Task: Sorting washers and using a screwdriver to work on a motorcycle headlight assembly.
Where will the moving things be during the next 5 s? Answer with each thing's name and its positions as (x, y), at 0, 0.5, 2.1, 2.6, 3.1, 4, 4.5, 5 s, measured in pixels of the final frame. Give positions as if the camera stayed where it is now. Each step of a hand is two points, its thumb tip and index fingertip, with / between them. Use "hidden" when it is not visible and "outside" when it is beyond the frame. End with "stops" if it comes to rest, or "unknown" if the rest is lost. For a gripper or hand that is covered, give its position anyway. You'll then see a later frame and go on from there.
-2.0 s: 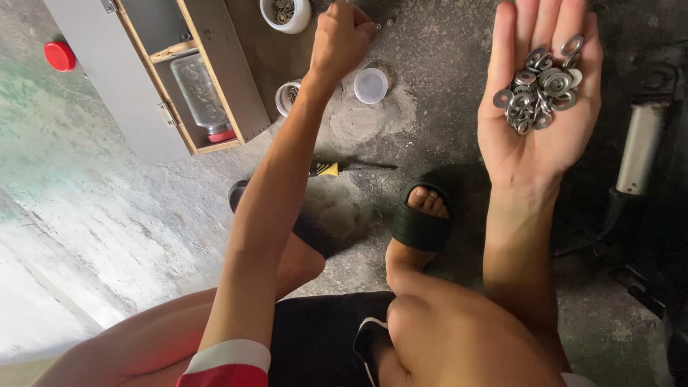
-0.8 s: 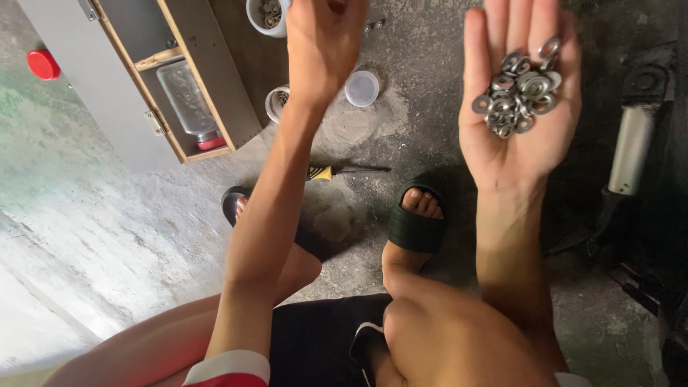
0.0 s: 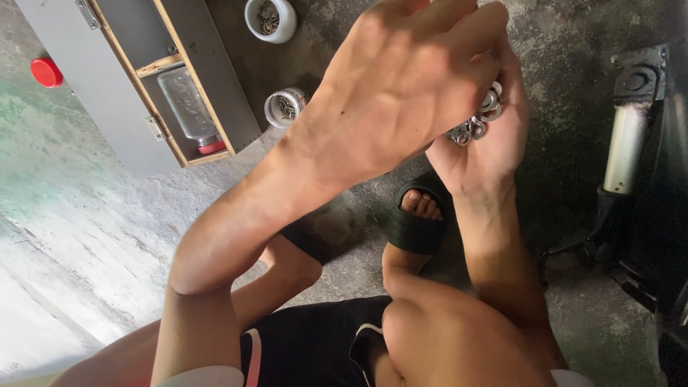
bunch of metal washers: (477, 118) (473, 106) (468, 91) (469, 80) (476, 69) (455, 80) (435, 99) (421, 85)
white plastic jar: (271, 18) (271, 18) (271, 18) (271, 18) (271, 18) (382, 105) (375, 102) (363, 90)
left hand: (443, 79)/(457, 64) (451, 70)/(470, 43) unknown
right hand: (502, 44)/(471, 46) (504, 40)/(477, 62) (513, 32)/(504, 76) (516, 19)/(507, 71) (534, 7)/outside (583, 1)/(500, 8) (598, 25)/(481, 18) (636, 65)/outside

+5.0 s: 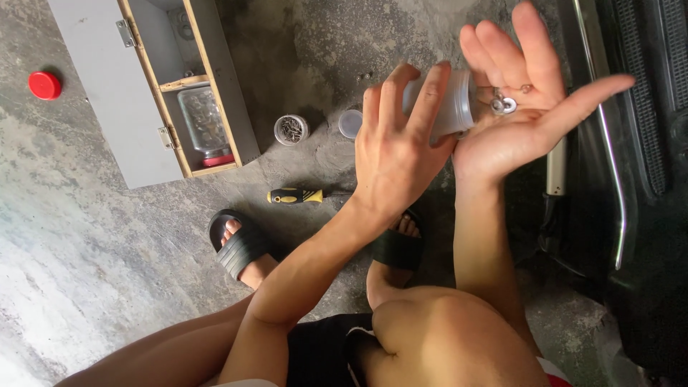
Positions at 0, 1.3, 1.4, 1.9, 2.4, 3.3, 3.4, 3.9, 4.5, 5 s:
bunch of metal washers: (502, 103) (442, 90) (432, 89) (441, 86) (358, 10) outside outside outside hidden hidden
white plastic jar: (441, 104) (441, 95) (434, 95) (438, 91) (344, 14) (311, 15) stops
left hand: (446, 134)/(444, 63) (460, 123)/(421, 69) (462, 117)/(416, 67) (457, 115)/(413, 61) (376, 28)/outside (332, 82)/(338, 63) (339, 149)/(340, 139) (296, 191)/(302, 179) unknown
right hand: (619, 109)/(528, 23) (663, 130)/(650, 34) (646, 125)/(636, 51) (446, 125)/(471, 124) (594, 115)/(616, 83) (358, 57)/(363, 45) (357, 56)/(361, 47) (387, 64)/(385, 52) unknown

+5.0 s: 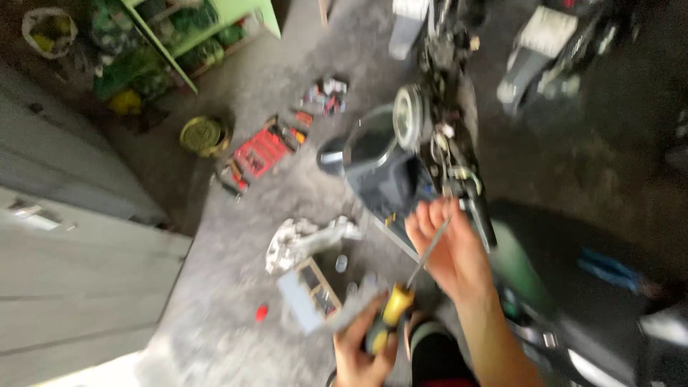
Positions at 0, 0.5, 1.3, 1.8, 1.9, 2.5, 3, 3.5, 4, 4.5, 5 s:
yellow and black screwdriver: (403, 292) (444, 296) (444, 286) (432, 231) (434, 225) (422, 234) (420, 233) (417, 230) (417, 220) (417, 212) (418, 212)
small screw with washer: hidden (489, 193) (492, 190) (462, 172) (457, 169) (432, 154) (427, 163) (426, 161) (414, 155) stops
left hand: (387, 338)/(382, 303) (442, 359)/(426, 316) (443, 342)/(430, 303) (441, 259)/(426, 241) (440, 252)/(426, 233) (424, 264)/(407, 243) (415, 264)/(410, 244) (406, 258)/(409, 241) (406, 245)/(409, 230) (408, 237)/(411, 220) (408, 235)/(412, 220)
right hand: (456, 211)/(445, 213) (504, 193)/(494, 188) (500, 194)/(484, 187) (438, 170)/(433, 173) (443, 162)/(436, 161) (441, 157)/(428, 155) (435, 164)/(427, 163) (434, 164)/(426, 162) (422, 156)/(414, 157) stops

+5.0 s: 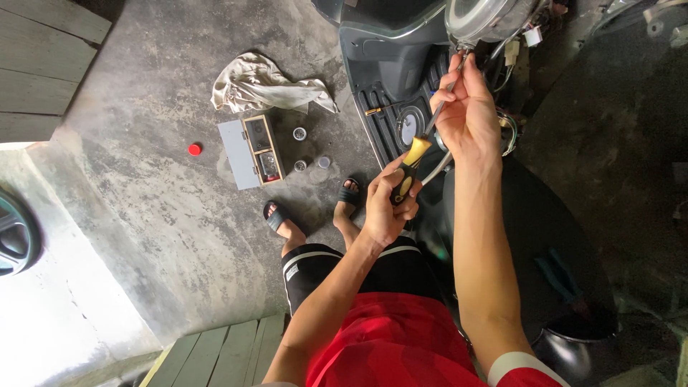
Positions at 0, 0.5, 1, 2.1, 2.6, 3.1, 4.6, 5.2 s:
yellow and black screwdriver: (423, 140) (418, 155) (343, 221) (309, 167) (347, 96) (360, 106) hidden hidden
left hand: (398, 173)/(411, 150) (392, 189)/(406, 165) (326, 254)/(335, 230) (298, 170)/(296, 167) (342, 94)/(341, 90) (353, 105)/(354, 104) (253, 312)/(247, 324) (154, 284)/(141, 280)
right hand: (475, 59)/(465, 57) (472, 72)/(462, 72) (387, 153)/(382, 153) (347, 177)/(345, 176) (296, 135)/(295, 136) (310, 145)/(309, 146) (270, 246)/(273, 247) (229, 169)/(229, 171)

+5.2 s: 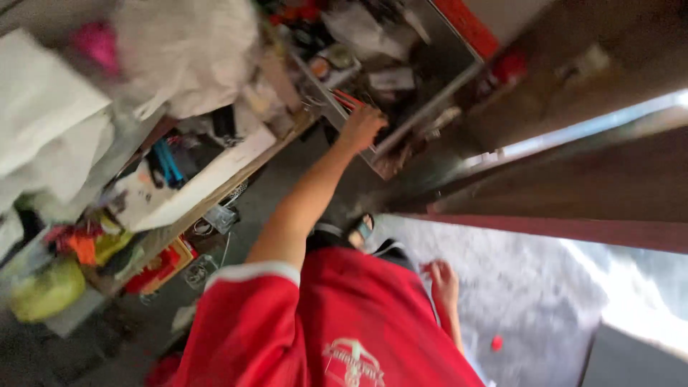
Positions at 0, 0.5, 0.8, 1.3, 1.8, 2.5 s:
orange and black screwdriver: (350, 103) (424, 131) (384, 341) outside outside outside
left hand: (366, 128)/(378, 120) (409, 149)/(414, 130) (329, 300)/(343, 258) outside/(352, 363) outside outside
right hand: (429, 264)/(426, 261) (566, 347)/(566, 340) outside outside outside outside

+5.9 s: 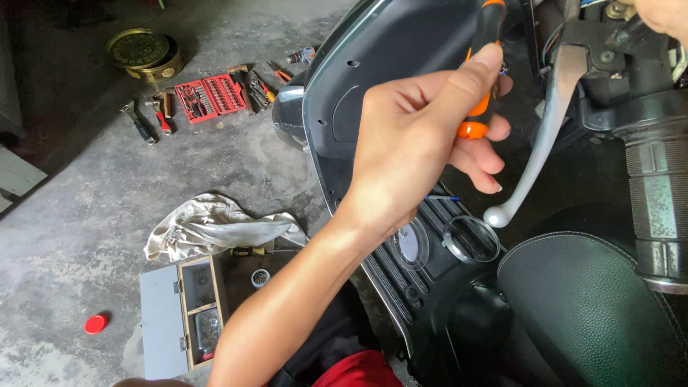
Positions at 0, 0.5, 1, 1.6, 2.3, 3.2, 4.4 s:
orange and black screwdriver: (492, 16) outside outside outside outside hidden (542, 71)
left hand: (486, 53)/(508, 97) outside/(494, 75) outside outside (427, 24)/outside outside (521, 74)/(570, 94)

